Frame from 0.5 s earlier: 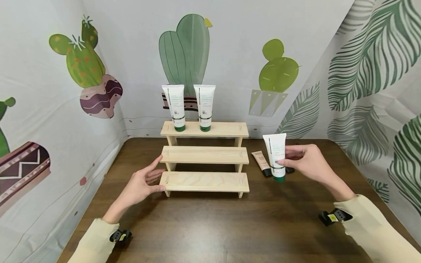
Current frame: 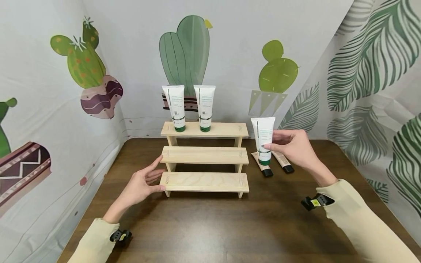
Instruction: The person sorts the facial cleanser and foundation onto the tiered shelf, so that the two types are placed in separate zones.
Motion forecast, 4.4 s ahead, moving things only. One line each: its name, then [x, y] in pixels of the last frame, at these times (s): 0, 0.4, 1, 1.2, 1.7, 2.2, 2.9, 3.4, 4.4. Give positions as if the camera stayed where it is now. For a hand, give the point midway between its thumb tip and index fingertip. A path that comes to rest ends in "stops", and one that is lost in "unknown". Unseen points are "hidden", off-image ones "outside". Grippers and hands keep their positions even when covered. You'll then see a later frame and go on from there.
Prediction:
white cleanser tube with green cap: [264, 140] [255, 121] [240, 109] [236, 107] [231, 108] stops
right hand: [266, 141] [259, 122] [242, 109] [238, 108] [234, 108] [235, 108] [238, 110] [260, 138] [274, 166]

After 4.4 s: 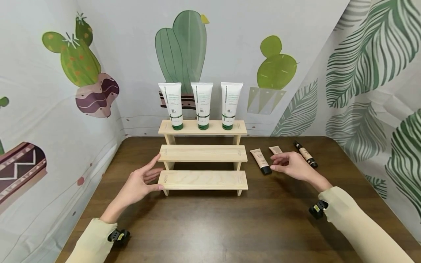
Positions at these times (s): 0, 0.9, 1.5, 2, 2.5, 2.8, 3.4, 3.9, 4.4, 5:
beige BB cream tube with black cap: [261, 161] [260, 162] [260, 162] [262, 167] [262, 167] [262, 167] [264, 166] [263, 165] [264, 159] [249, 154]
right hand: [272, 163] [263, 158] [262, 160] [263, 165] [262, 165] [262, 165] [266, 165] [266, 163] [268, 157] [251, 153]

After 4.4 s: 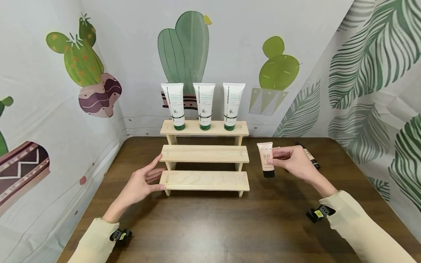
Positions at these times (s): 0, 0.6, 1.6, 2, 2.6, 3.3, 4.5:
beige BB cream tube with black cap: [266, 160] [251, 155] [203, 146] [194, 142] [183, 140] [179, 140] [177, 141]
right hand: [269, 158] [252, 154] [203, 146] [194, 140] [184, 138] [180, 140] [182, 144]

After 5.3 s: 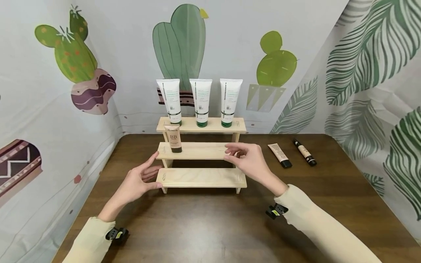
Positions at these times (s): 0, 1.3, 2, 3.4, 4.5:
right hand: [225, 152] [283, 160] [291, 155] [281, 154] [279, 160]

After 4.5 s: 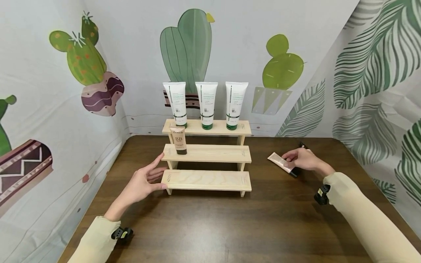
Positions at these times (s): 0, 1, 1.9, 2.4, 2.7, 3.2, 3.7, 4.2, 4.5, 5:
beige foundation tube with black cap: [284, 164] [279, 170] [275, 168] [274, 165] [269, 162] [251, 155] [233, 149] [222, 146] [218, 143] [212, 140]
right hand: [285, 163] [280, 169] [278, 167] [278, 165] [273, 162] [254, 155] [235, 150] [223, 146] [219, 142] [214, 140]

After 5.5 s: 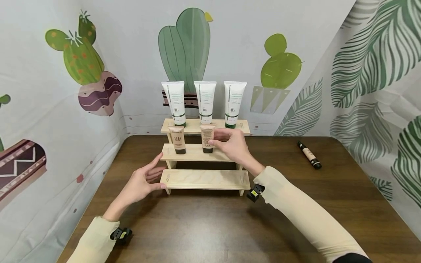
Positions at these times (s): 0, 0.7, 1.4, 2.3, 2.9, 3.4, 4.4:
right hand: [209, 138] [208, 139] [211, 140] [279, 167] [305, 176] [316, 166] [314, 157]

